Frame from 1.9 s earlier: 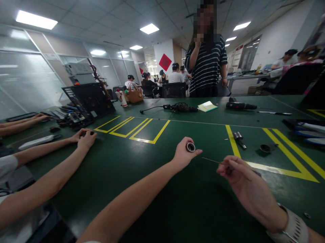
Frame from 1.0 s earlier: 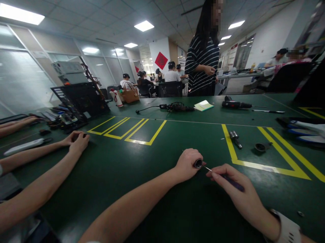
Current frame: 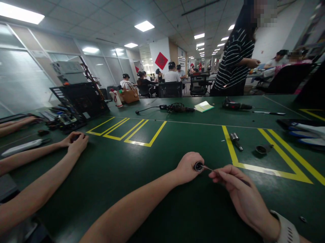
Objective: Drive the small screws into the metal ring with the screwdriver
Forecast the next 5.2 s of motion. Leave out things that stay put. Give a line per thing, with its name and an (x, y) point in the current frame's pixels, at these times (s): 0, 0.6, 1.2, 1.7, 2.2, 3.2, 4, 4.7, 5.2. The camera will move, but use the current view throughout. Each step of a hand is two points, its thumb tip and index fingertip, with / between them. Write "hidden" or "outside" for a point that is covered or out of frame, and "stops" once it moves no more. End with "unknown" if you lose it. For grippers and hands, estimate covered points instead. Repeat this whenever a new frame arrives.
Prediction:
thin purple-handled screwdriver: (226, 175) (224, 176) (224, 177) (227, 178) (226, 183) (225, 177) stops
right hand: (219, 169)/(216, 174) (219, 170)/(215, 174) (219, 171)/(216, 174) (218, 175)/(215, 178) (216, 178)/(213, 180) (219, 172)/(217, 176) stops

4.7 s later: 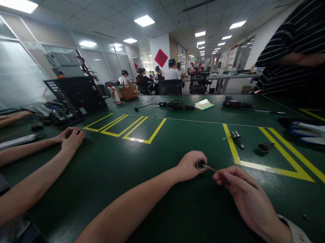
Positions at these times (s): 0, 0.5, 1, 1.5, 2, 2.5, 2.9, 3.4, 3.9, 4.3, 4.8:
thin purple-handled screwdriver: (229, 175) (228, 176) (228, 177) (229, 181) (226, 184) (228, 179) (226, 176) stops
right hand: (224, 171)/(221, 175) (223, 169)/(221, 174) (223, 170)/(218, 172) (218, 178)/(214, 177) (216, 181)/(213, 184) (223, 175)/(218, 177) (220, 171)/(215, 172) stops

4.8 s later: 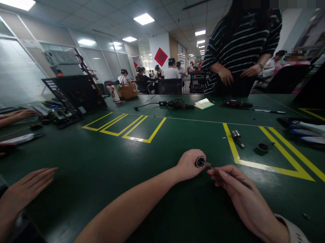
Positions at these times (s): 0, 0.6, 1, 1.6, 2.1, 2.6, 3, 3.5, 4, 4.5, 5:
thin purple-handled screwdriver: (226, 175) (227, 177) (226, 174) (226, 174) (226, 174) (226, 177) (227, 181) (229, 175) (230, 176) (230, 179) (228, 175)
right hand: (221, 169)/(216, 171) (220, 170)/(216, 174) (221, 169)/(216, 171) (221, 168)/(217, 171) (221, 168)/(216, 170) (219, 173)/(214, 173) (216, 176)/(213, 177) (224, 168)/(221, 172) (223, 169)/(220, 174) (221, 172)/(218, 176) (223, 168)/(220, 172)

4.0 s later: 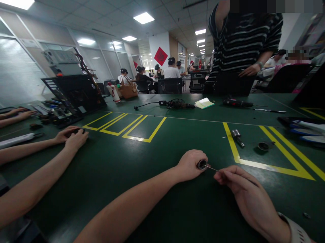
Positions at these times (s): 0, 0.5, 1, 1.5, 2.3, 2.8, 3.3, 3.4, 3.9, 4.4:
dark cylindrical metal ring: (202, 165) (202, 164) (201, 164) (201, 163) (200, 160) (198, 158) (199, 160) (198, 159) (202, 164) (203, 167)
thin purple-handled screwdriver: (230, 175) (230, 178) (229, 174) (229, 175) (226, 179) (222, 181) (223, 179) (223, 178) (231, 183) (234, 176)
left hand: (210, 167)/(205, 167) (209, 166)/(204, 166) (211, 168)/(205, 167) (211, 166)/(204, 165) (209, 164)/(202, 164) (208, 160)/(200, 161) (209, 162)/(202, 162) (209, 162)/(202, 162) (210, 164)/(204, 166) (208, 168)/(205, 168)
right hand: (223, 168)/(221, 174) (221, 172)/(218, 175) (223, 168)/(220, 171) (223, 170)/(220, 173) (216, 174)/(212, 174) (212, 179)/(210, 178) (214, 177)/(211, 175) (214, 176)/(211, 175) (219, 177)/(215, 179) (226, 170)/(223, 174)

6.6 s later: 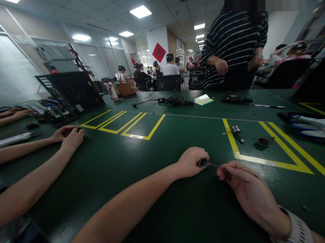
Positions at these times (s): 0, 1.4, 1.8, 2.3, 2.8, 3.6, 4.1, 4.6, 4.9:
right hand: (226, 165)/(224, 169) (230, 167)/(230, 173) (229, 168)/(232, 174) (229, 166)/(228, 170) (225, 164)/(219, 165) (226, 164)/(220, 167) (230, 165)/(227, 169) (229, 164)/(225, 168) (230, 167)/(227, 170)

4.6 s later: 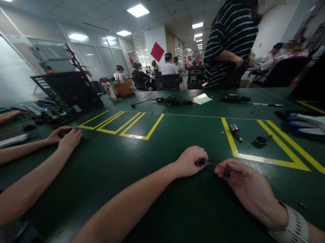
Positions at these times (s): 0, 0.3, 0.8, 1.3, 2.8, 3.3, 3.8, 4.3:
dark cylindrical metal ring: (201, 163) (202, 166) (202, 162) (202, 162) (199, 156) stops
thin purple-handled screwdriver: (230, 169) (230, 171) (230, 170) (231, 170) (230, 173) (236, 171) (227, 176) (226, 176)
left hand: (208, 165)/(204, 165) (204, 163)/(204, 166) (202, 161)/(204, 162) (202, 163)/(204, 162) (207, 162)/(203, 155) (206, 164)/(205, 160) (207, 158)/(201, 157) (203, 161)/(201, 161)
right hand: (227, 163)/(224, 167) (228, 165)/(225, 169) (229, 165)/(227, 169) (233, 163)/(232, 170) (225, 167)/(225, 175) (234, 163)/(232, 171) (219, 172)/(213, 175) (218, 174)/(211, 174)

